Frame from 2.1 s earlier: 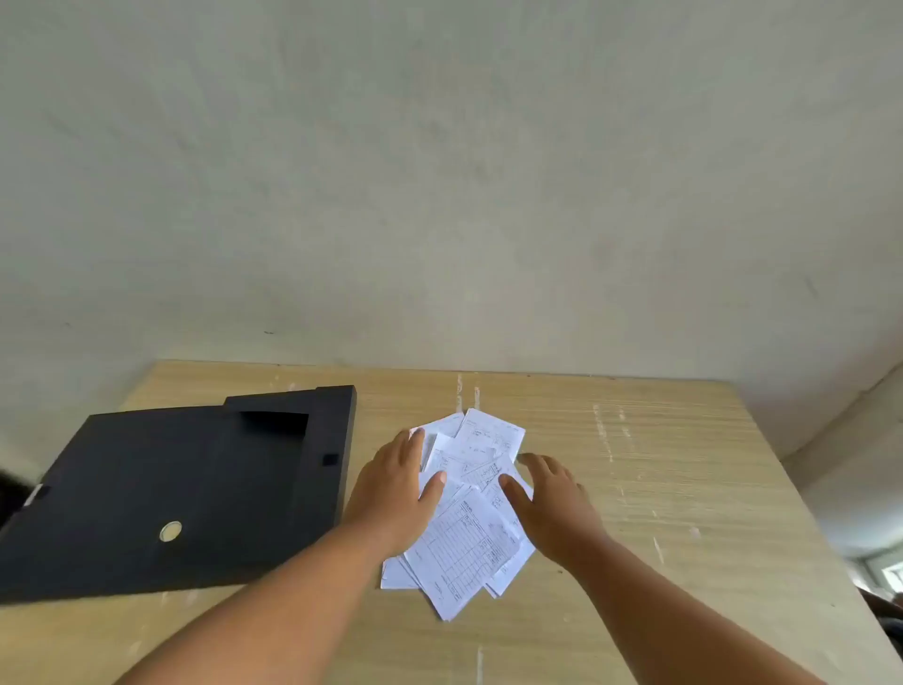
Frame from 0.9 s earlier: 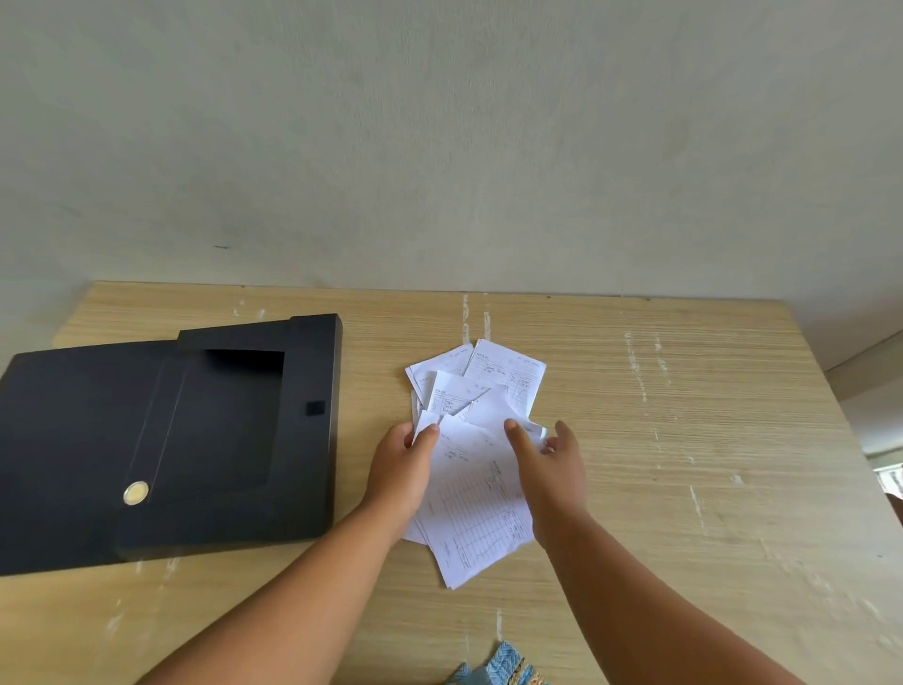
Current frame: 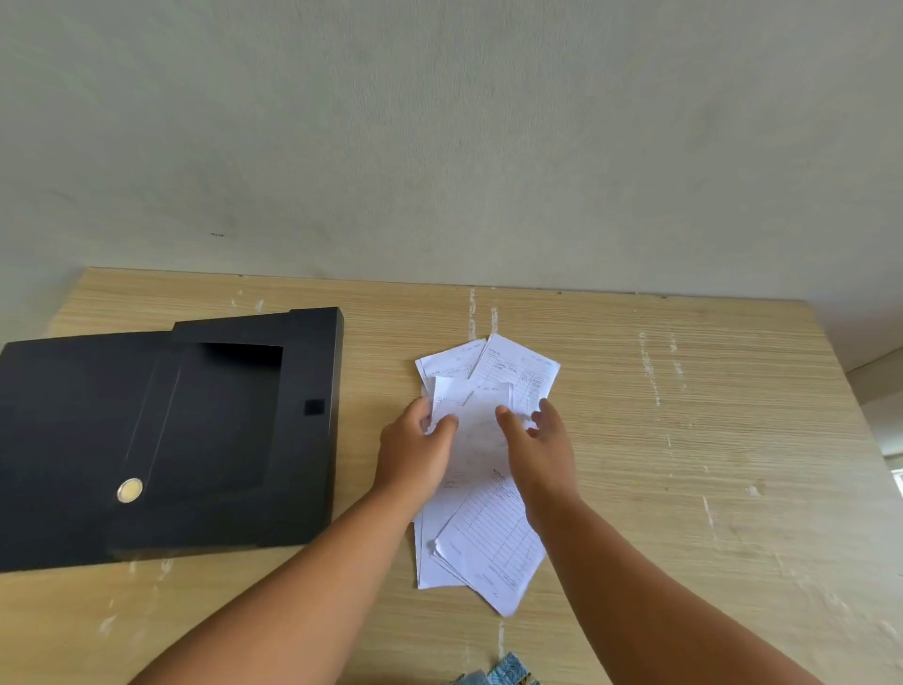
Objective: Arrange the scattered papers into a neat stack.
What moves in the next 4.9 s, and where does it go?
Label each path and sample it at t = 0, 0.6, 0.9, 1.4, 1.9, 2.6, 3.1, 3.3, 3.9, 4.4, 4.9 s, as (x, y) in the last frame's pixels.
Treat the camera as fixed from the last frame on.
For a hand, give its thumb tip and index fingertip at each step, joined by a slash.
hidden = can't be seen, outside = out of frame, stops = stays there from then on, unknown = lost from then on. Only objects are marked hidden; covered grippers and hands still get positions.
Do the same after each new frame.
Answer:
left hand: (452, 416)/(458, 408) (452, 367)/(459, 363) (450, 361)/(462, 357) (417, 453)/(420, 456) (439, 468)/(453, 458) (453, 429)/(460, 419) (471, 424)/(465, 388) (477, 466)/(445, 398) (475, 485)/(442, 407) stops
right hand: (502, 405)/(523, 394) (524, 354)/(541, 358) (535, 340)/(524, 352) (566, 447)/(565, 458) (554, 448)/(545, 457) (499, 423)/(513, 408) (501, 395)/(506, 386) (510, 410)/(541, 394) (478, 460)/(486, 447) (494, 466)/(494, 452) (475, 459)/(504, 439)

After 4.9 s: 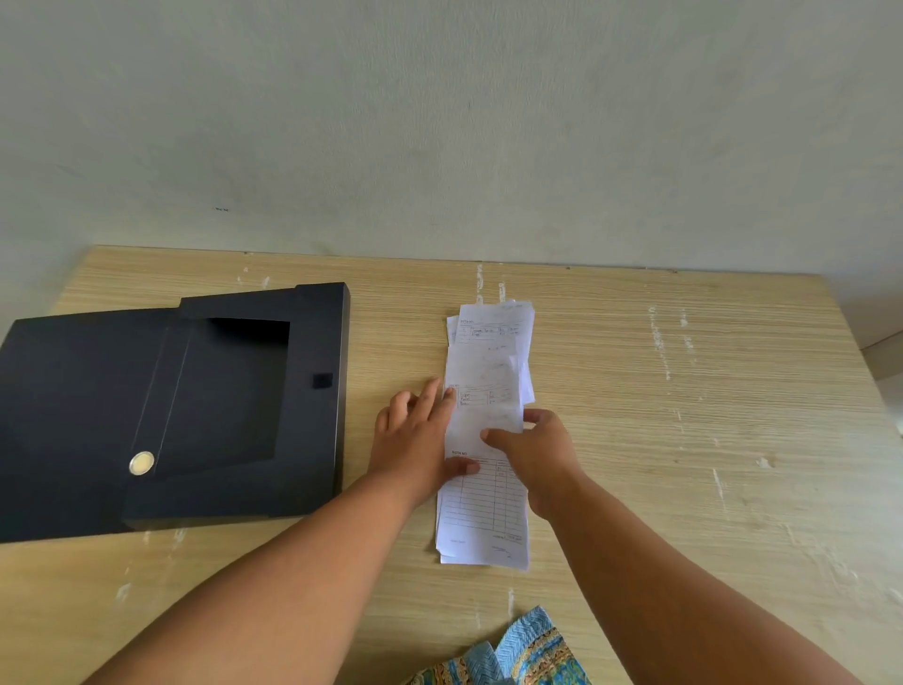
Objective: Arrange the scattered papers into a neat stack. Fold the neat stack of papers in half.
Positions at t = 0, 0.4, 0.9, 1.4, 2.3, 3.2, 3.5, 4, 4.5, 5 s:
stack of white paper receipts: (485, 429) (491, 432) (485, 443) (500, 436) (534, 276) (509, 371) (514, 376) (513, 381) stops
left hand: (482, 458)/(450, 384) (489, 434)/(434, 368) (479, 431)/(475, 403) (499, 444)/(487, 415) (500, 339)/(485, 320) (501, 370)/(484, 344) (505, 349)/(492, 340) (482, 322)/(481, 352) (488, 339)/(499, 352) (483, 368)/(489, 360)
right hand: (483, 432)/(513, 413) (513, 443)/(505, 425) (506, 444)/(499, 436) (522, 394)/(517, 383) (543, 334)/(546, 321) (527, 369)/(538, 351) (550, 343)/(538, 348) (554, 334)/(542, 357) (524, 370)/(548, 343) (543, 380)/(541, 373)

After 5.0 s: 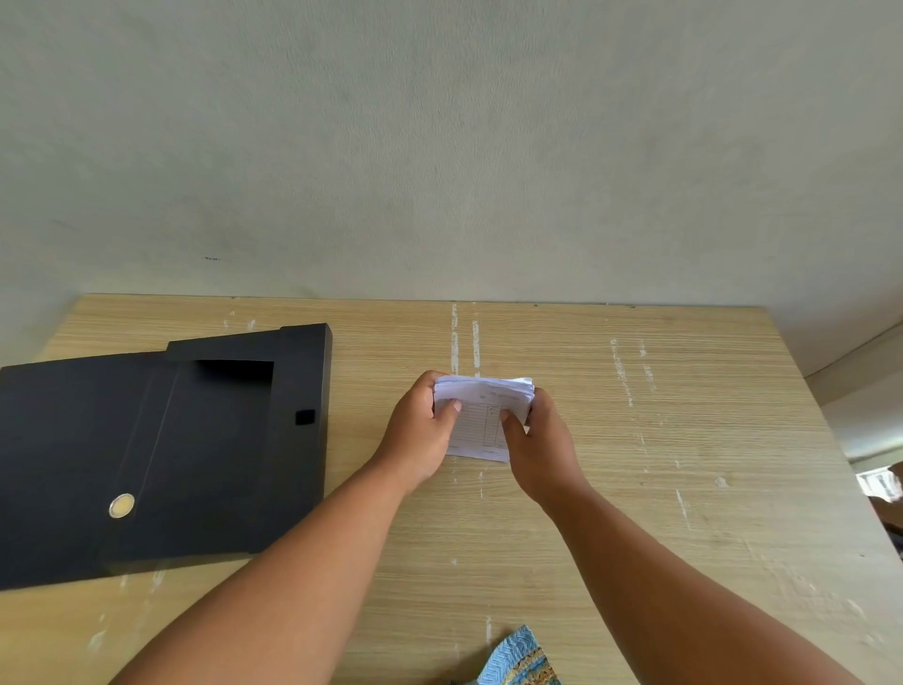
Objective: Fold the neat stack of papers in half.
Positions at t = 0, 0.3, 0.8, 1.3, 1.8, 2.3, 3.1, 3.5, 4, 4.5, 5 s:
stack of white paper receipts: (481, 417) (481, 411) (479, 425) (469, 449) (474, 436) (474, 427) (477, 429) (475, 422) (476, 415) (475, 419) (475, 434)
left hand: (455, 399)/(461, 392) (457, 402)/(457, 394) (466, 423)/(453, 399) (441, 423)/(429, 416) (439, 410)/(432, 408) (437, 399)/(424, 386) (440, 417)/(429, 397) (434, 412)/(425, 398) (446, 392)/(439, 409) (439, 391)/(434, 407) (436, 415)/(435, 407)
right hand: (511, 409)/(510, 403) (508, 408)/(510, 401) (504, 426)/(498, 421) (504, 431)/(510, 435) (513, 421)/(518, 420) (520, 411)/(518, 412) (526, 410)/(521, 413) (520, 412)/(516, 412) (522, 402)/(506, 411) (521, 403)/(506, 412) (511, 421)/(512, 431)

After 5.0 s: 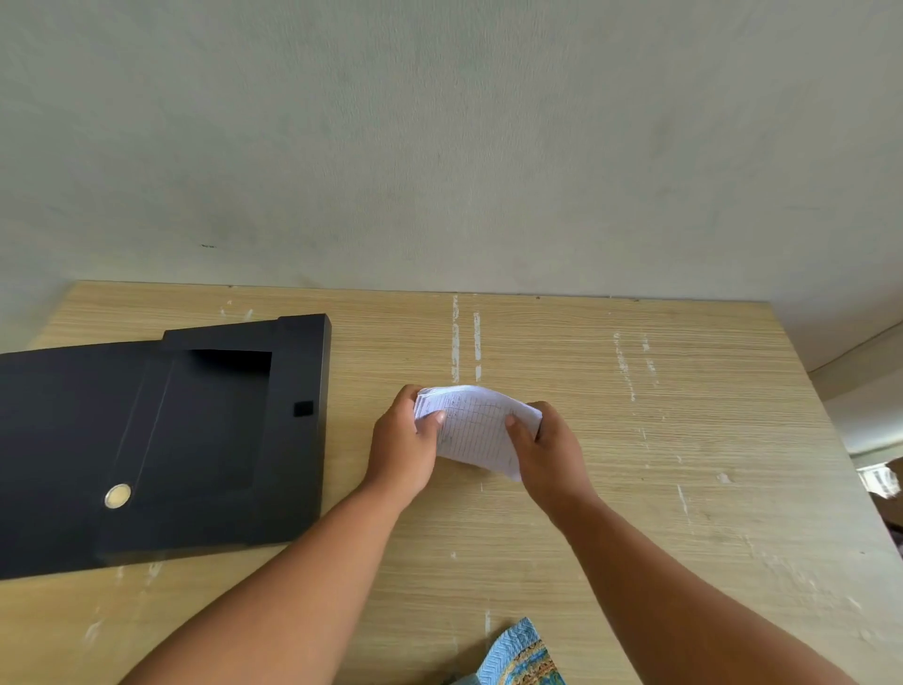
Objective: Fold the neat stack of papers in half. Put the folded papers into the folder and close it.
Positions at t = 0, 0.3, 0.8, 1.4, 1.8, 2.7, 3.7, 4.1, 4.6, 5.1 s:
stack of white paper receipts: (477, 428) (483, 459) (465, 444) (254, 410) (176, 433) (201, 435) (169, 450) (169, 450) hidden hidden
black box folder: (158, 445) (158, 445) (158, 445) (158, 445) (150, 446) (160, 452) (224, 440) (201, 430) (164, 436) (279, 442)
left hand: (437, 408)/(436, 400) (454, 419)/(452, 419) (432, 429)/(433, 418) (244, 411)/(251, 408) (164, 435)/(171, 436) (243, 435)/(195, 470) outside outside outside (217, 435)/(214, 385)
right hand: (513, 415)/(514, 425) (515, 426)/(504, 426) (499, 439)/(488, 438) (327, 411)/(323, 410) (276, 429)/(324, 416) (278, 436)/(324, 419) outside/(21, 450) outside outside (284, 425)/(317, 395)

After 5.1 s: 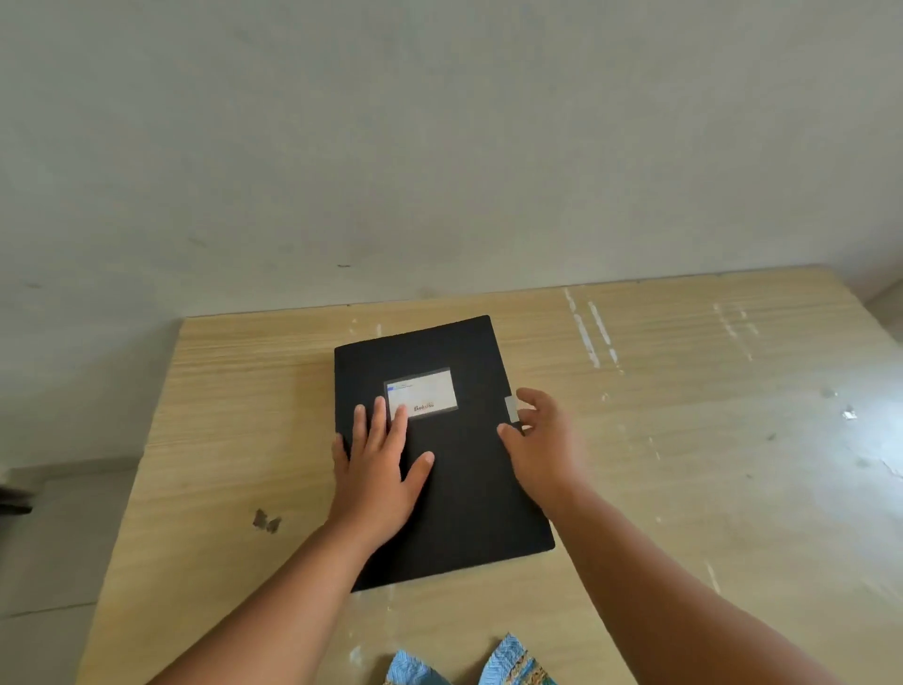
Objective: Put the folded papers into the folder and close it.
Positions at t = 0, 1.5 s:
black box folder: (437, 449) (562, 353)
left hand: (426, 445)/(398, 399) (534, 371)/(509, 332)
right hand: (501, 423)/(514, 392) (579, 363)/(587, 329)

